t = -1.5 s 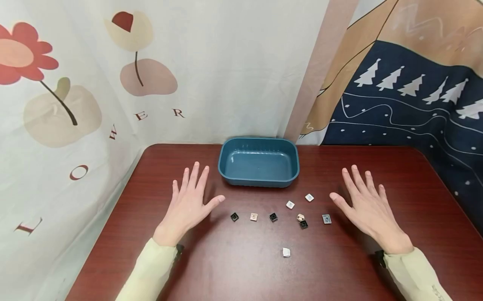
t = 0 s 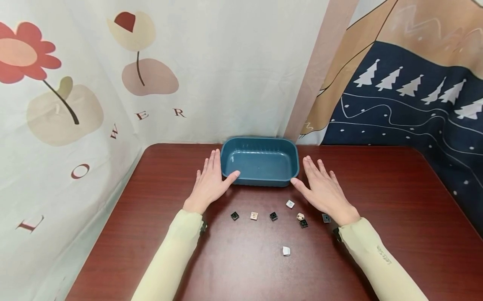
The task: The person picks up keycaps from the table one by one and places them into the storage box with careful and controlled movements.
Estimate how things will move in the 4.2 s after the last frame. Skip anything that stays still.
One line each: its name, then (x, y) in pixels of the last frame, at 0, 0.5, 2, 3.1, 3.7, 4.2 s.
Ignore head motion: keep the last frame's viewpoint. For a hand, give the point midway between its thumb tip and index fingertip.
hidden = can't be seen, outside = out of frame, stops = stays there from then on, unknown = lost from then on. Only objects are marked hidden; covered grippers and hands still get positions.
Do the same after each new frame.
white keycap: hidden hidden (309, 197) (314, 176) (296, 168) (283, 169)

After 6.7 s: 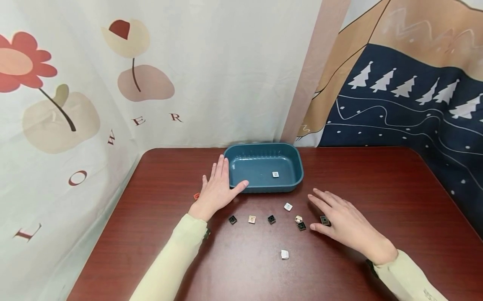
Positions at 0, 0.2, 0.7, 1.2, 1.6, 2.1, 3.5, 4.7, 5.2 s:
dark gray keycap: (325, 221) (325, 221) (323, 221) (325, 222) (320, 213) (306, 194) (282, 173) (277, 183) (277, 183)
right hand: (304, 212) (306, 217) (309, 223) (313, 225) (308, 214) (295, 198) (272, 175) (270, 175) (279, 190)

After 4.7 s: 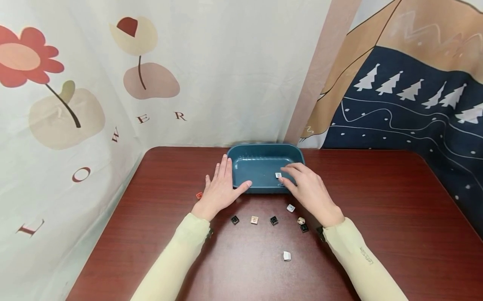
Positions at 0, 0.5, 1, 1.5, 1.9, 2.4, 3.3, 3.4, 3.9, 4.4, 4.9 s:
beige patterned keycap: (301, 221) (301, 221) (301, 221) (301, 221) (300, 220) (298, 219) (305, 205) (305, 201) (301, 187) (289, 179) (283, 174)
right hand: (274, 176) (282, 191) (288, 209) (288, 219) (290, 222) (291, 222) (296, 208) (296, 205) (292, 189) (280, 181) (273, 176)

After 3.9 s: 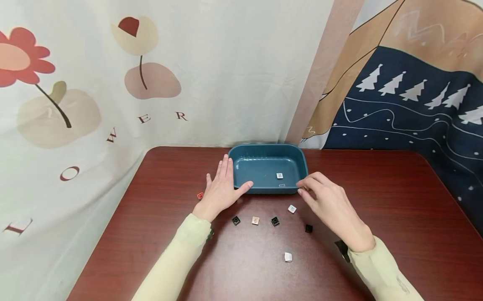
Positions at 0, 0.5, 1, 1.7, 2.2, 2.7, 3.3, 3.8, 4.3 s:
beige patterned keycap: (303, 188) (291, 179) (284, 174) (279, 175) (273, 184) stops
right hand: (293, 190) (281, 182) (274, 177) (270, 177) (269, 174) (279, 179) (286, 194) (290, 209) (291, 223)

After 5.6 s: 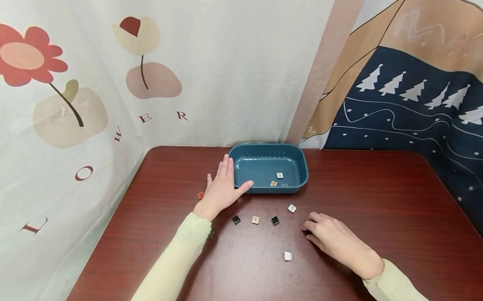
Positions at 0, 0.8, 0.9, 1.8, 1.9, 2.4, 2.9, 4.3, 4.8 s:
black keycap: (308, 232) (311, 219) (310, 214) (300, 176) (298, 175) (291, 173) stops
right hand: (300, 235) (302, 222) (301, 216) (290, 179) (288, 178) (280, 175) (278, 175) (279, 185) (276, 203)

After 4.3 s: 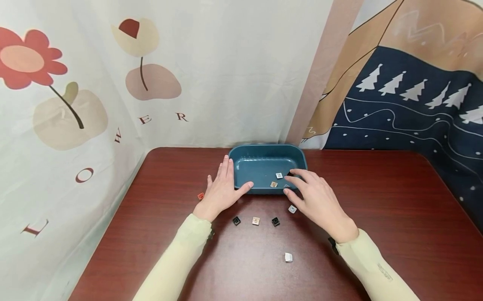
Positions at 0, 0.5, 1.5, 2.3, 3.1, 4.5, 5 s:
white keycap: (292, 209) (292, 209) (292, 209) (292, 210) (299, 218) (296, 196) (293, 182)
right hand: (279, 185) (276, 204) (275, 219) (284, 221) (293, 222) (288, 198) (285, 186)

